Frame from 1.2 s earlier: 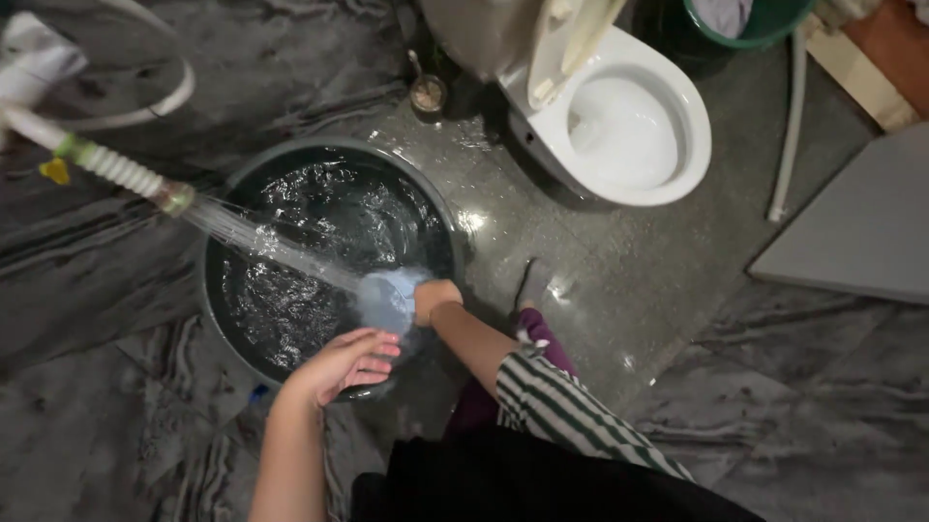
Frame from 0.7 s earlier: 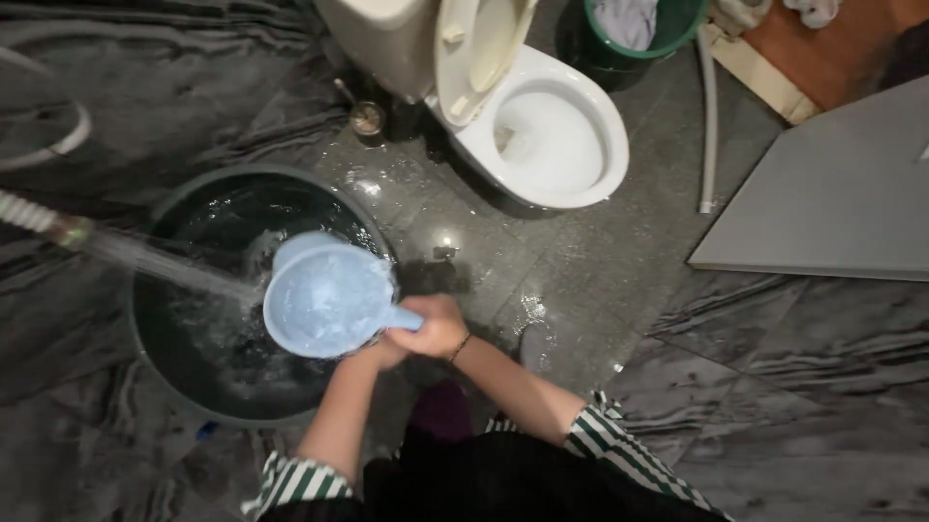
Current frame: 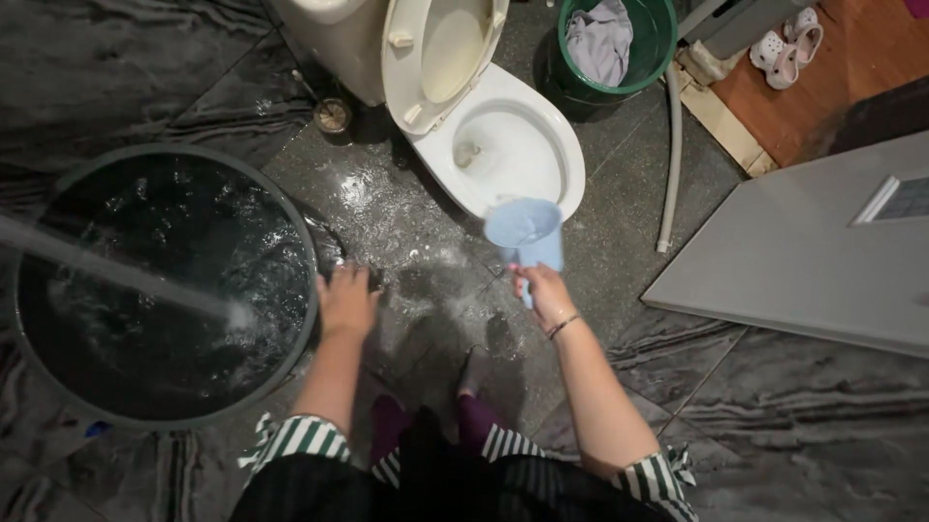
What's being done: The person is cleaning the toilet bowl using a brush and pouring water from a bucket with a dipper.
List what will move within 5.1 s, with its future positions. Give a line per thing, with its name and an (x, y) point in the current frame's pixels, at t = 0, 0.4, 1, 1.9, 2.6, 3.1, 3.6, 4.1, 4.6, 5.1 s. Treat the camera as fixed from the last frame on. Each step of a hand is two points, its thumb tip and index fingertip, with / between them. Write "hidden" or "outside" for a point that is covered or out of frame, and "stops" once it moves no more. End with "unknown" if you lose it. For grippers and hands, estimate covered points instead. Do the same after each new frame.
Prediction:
light blue plastic dipper: (527, 238) (609, 218) (342, 177) (212, 272) (483, 222) (584, 186) (563, 119) (221, 240) (209, 291) (208, 288)
left hand: (377, 292)/(364, 262) (348, 321)/(335, 285) (343, 304)/(341, 276) (351, 295)/(332, 275) (338, 300)/(319, 274) (340, 300)/(319, 274) (339, 299)/(313, 272) (342, 300)/(309, 280) (337, 299)/(318, 286) (338, 303)/(326, 278)
right hand: (522, 269)/(510, 269) (555, 256)/(581, 239) (383, 249)/(383, 230) (292, 283)/(292, 273) (499, 274)/(494, 272) (547, 220)/(557, 217) (524, 207)/(543, 172) (288, 254)/(282, 243) (276, 293)/(273, 275) (299, 313)/(293, 299)

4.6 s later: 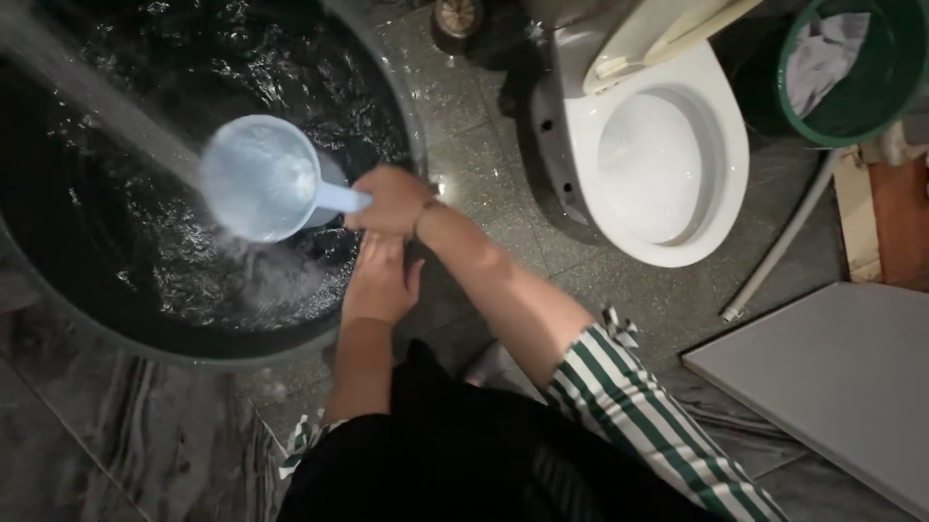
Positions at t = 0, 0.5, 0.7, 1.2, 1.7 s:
light blue plastic dipper: (266, 180) (305, 207) (381, 200) (632, 293) (758, 281)
left hand: (418, 261)/(403, 235) (399, 253)/(399, 217) (406, 253)/(408, 216) (418, 266)/(422, 226) (417, 267)/(422, 228)
right hand: (352, 223)/(354, 196) (409, 293)/(411, 271) (436, 318)/(433, 301) (618, 359)/(611, 353) (682, 294)/(691, 293)

